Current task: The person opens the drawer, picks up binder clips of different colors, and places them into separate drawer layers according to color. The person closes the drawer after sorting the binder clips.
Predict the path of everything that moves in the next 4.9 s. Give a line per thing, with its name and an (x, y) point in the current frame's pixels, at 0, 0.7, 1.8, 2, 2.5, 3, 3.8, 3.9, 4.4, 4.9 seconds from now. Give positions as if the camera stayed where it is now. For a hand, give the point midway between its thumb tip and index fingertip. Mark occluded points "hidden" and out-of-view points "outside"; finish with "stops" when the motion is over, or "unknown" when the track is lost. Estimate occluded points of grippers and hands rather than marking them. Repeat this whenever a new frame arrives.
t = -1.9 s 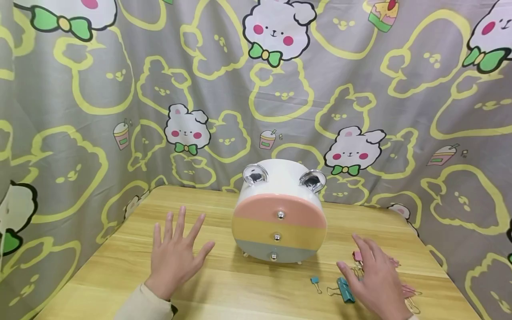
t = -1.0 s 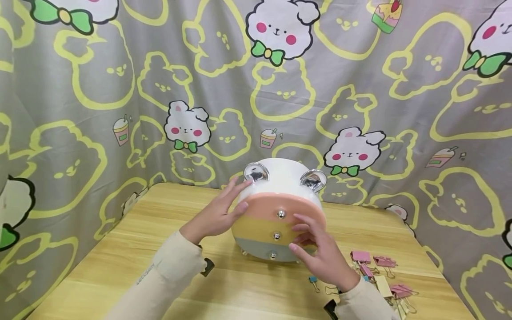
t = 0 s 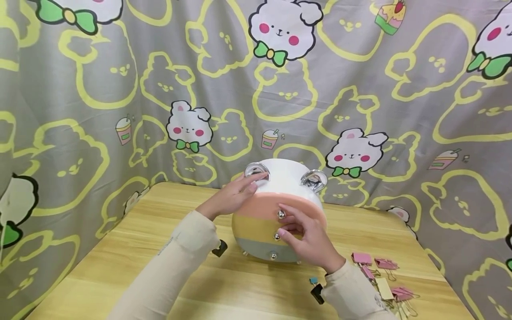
peach-pink drawer: (280, 210) (283, 208) (282, 213) (282, 216) (283, 223) (281, 231) (287, 232) stops
left hand: (262, 180) (266, 183) (263, 188) stops
right hand: (278, 221) (279, 216) (279, 225) (279, 228) (280, 239) (277, 251) (285, 254) (291, 253) (337, 240) (350, 227)

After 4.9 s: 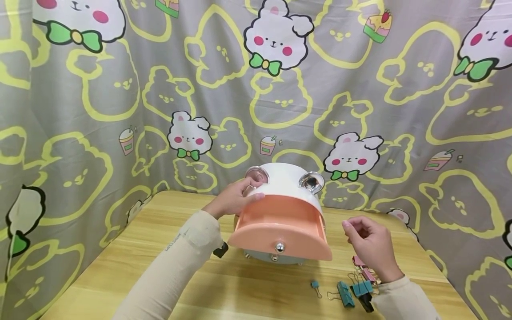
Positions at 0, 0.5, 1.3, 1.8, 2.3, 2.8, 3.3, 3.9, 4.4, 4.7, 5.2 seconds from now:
large pink binder clip: (358, 261) (358, 261) (358, 261) (361, 260) (360, 260) (360, 258) (360, 254) (359, 247) (360, 240) (360, 238) (358, 231)
right hand: (345, 227) (351, 231) (356, 253) (356, 262) (358, 264) (359, 262) (360, 258) (358, 251) (358, 244) (357, 242) (355, 236)

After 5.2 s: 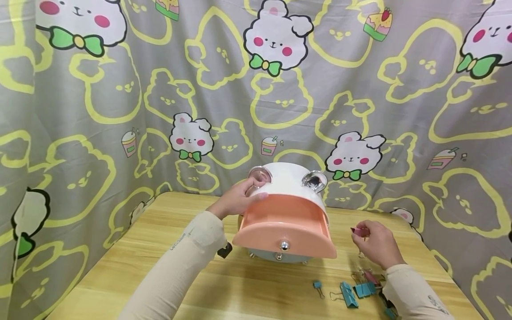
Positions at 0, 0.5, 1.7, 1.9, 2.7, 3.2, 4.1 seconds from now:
large pink binder clip: (358, 231) (357, 228) (352, 218) (352, 216) (349, 212) (349, 210) (347, 205)
right hand: (357, 236) (355, 231) (349, 222) (350, 220) (348, 217) (347, 214) (346, 208)

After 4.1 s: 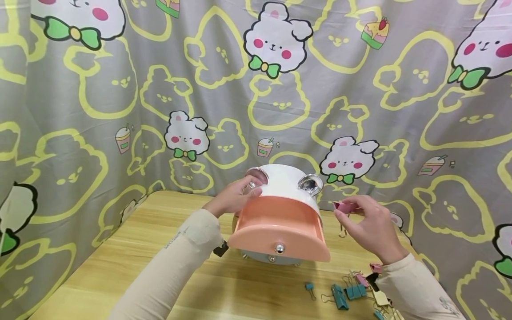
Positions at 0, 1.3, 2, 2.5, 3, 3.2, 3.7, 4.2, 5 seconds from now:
large pink binder clip: (343, 207) (331, 202) (321, 202) (317, 205) (313, 210) (312, 212) (312, 214) (310, 215) (296, 223)
right hand: (341, 210) (329, 205) (319, 207) (314, 209) (312, 214) (311, 216) (310, 219) (309, 221) (315, 219)

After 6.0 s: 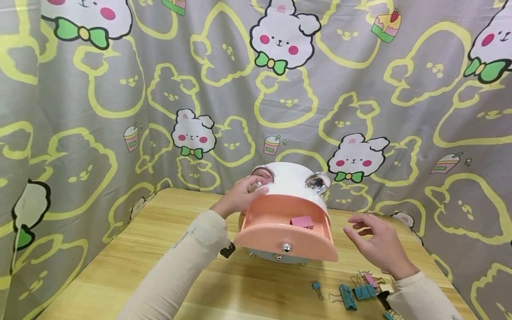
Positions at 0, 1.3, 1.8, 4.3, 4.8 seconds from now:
right hand: (348, 228) (370, 240) (374, 248) (385, 279) unknown

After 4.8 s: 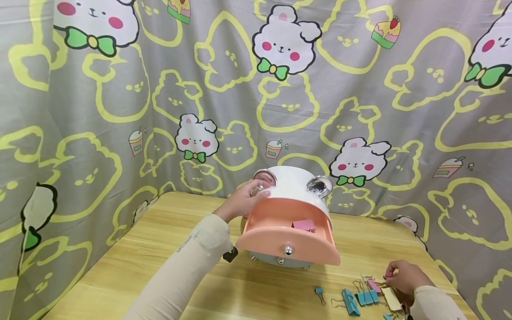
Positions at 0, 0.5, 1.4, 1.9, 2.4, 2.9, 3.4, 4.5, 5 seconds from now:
pink binder clip: (391, 272) (389, 271) (387, 268) (383, 264) (379, 259) (375, 255) (370, 248) (363, 240) (361, 236)

